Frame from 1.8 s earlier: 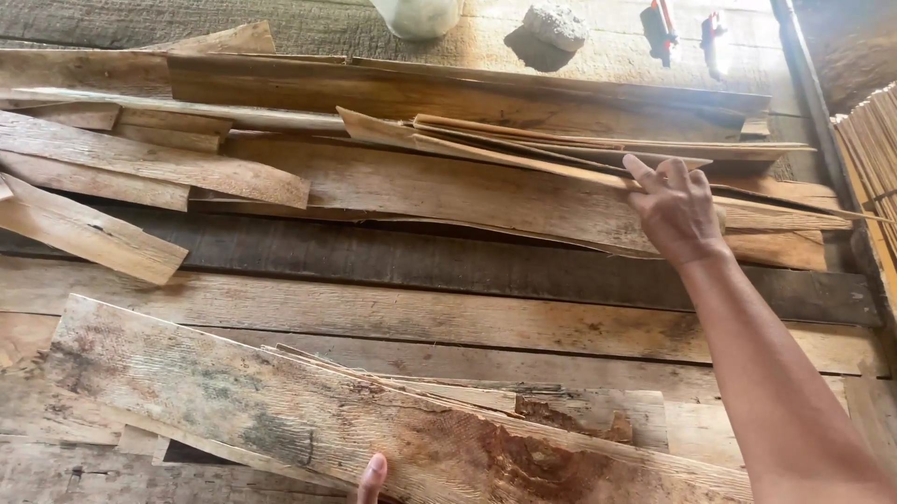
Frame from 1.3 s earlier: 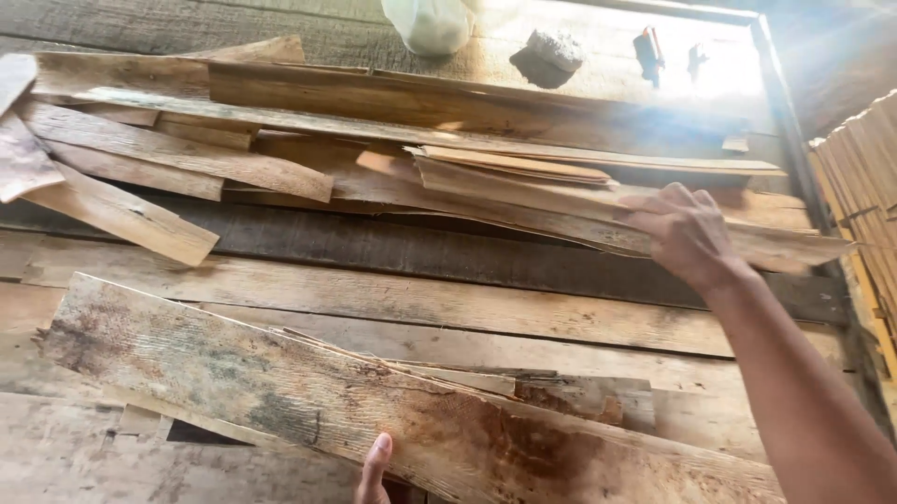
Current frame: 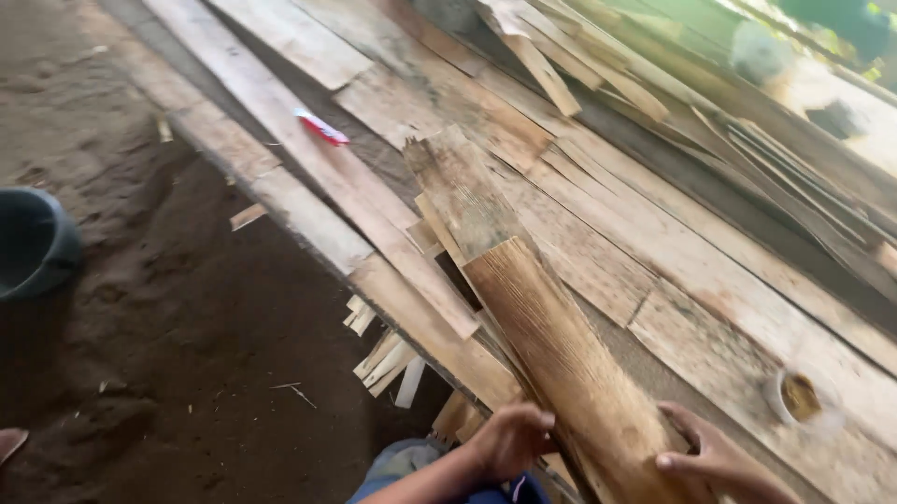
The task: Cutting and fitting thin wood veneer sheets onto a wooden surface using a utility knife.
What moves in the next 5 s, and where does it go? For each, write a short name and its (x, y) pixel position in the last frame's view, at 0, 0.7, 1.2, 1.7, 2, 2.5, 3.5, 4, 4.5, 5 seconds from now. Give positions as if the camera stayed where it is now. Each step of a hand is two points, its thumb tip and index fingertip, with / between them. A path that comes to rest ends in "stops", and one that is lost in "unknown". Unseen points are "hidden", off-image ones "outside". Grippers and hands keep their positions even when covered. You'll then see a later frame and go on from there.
stack of mottled veneer sheets: (479, 224) (272, 182) (95, 75) (105, 22) outside outside (449, 173) stops
short brown veneer sheet: (582, 378) (403, 329) (206, 206) (204, 115) (204, 54) outside outside outside (318, 9) outside
red utility knife: (322, 129) (322, 129) (322, 129) (319, 129) (336, 143) (336, 143) (323, 143) (252, 115) (260, 118) (260, 118)
long pale veneer strip: (315, 154) (315, 154) (315, 154) (315, 154) (315, 154) (315, 154) (298, 153) (298, 190) (345, 272) (345, 272)
left hand: (547, 429)/(558, 431) (366, 358)/(383, 341) (175, 207)/(200, 200) (182, 121)/(190, 122) (194, 70)/(198, 76) outside/(278, 0) (213, 63)/(249, 43) (194, 87)/(231, 62) (192, 67)/(214, 58) (225, 22)/(239, 20)
right hand: (660, 464)/(653, 409) (473, 412)/(492, 353) (258, 252)/(292, 212) (289, 123)/(301, 117) (209, 65)/(247, 52) (206, 21)/(209, 18) (309, 142)/(322, 134) (256, 110)/(264, 92) (322, 59)/(355, 29) (289, 34)/outside

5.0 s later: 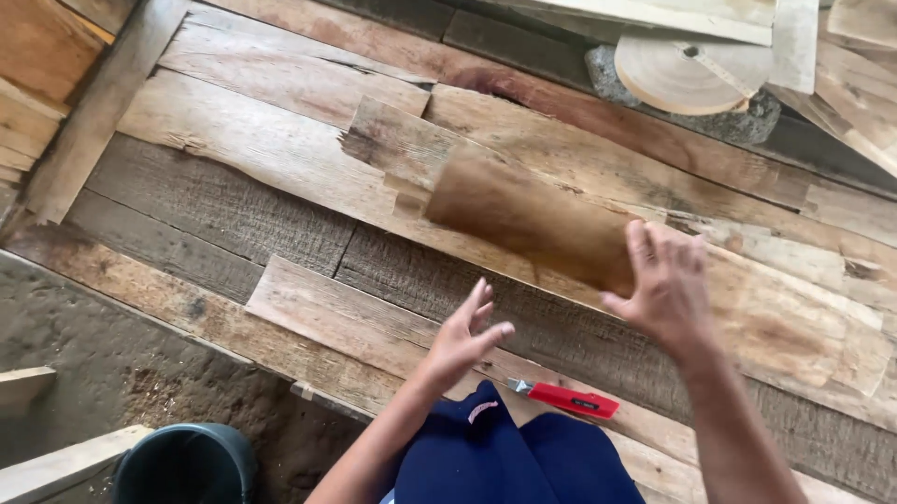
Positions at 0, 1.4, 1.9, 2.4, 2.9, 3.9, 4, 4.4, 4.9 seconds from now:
short brown veneer sheet: (610, 255) (551, 344) (391, 234) (283, 225) (256, 213) (247, 220) (244, 220) (254, 230) (259, 220)
left hand: (507, 329)/(483, 284) (441, 297)/(427, 318) (339, 294)/(335, 268) (148, 209)/(142, 188) (150, 171)/(141, 149) (159, 176)/(137, 150) (157, 174)/(136, 150) (170, 182)/(141, 153) (167, 176)/(139, 147)
right hand: (599, 303)/(625, 226) (719, 430)/(726, 407) (534, 312)/(551, 287) (370, 245)/(383, 232) (381, 231)/(397, 222) (349, 253)/(386, 244) (342, 248)/(383, 241) (353, 254)/(390, 250) (305, 225)/(346, 221)

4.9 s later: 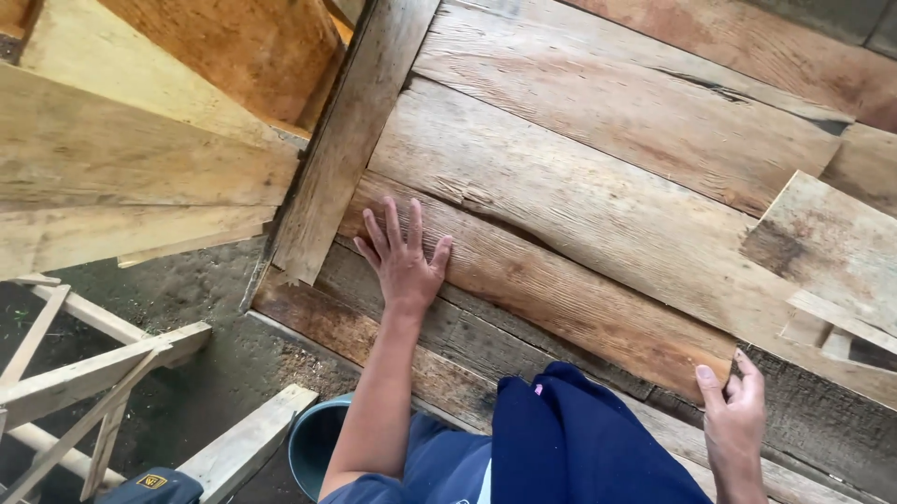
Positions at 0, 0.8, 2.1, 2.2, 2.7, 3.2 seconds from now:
short brown veneer sheet: (535, 284) (537, 283) (477, 254) stops
left hand: (450, 240)/(413, 200) (450, 241)/(414, 201) (636, 459)/(667, 429) (632, 453)/(666, 417) (687, 479)/(694, 466) outside
right hand: (702, 367)/(741, 352) (704, 373)/(742, 357) outside outside outside outside

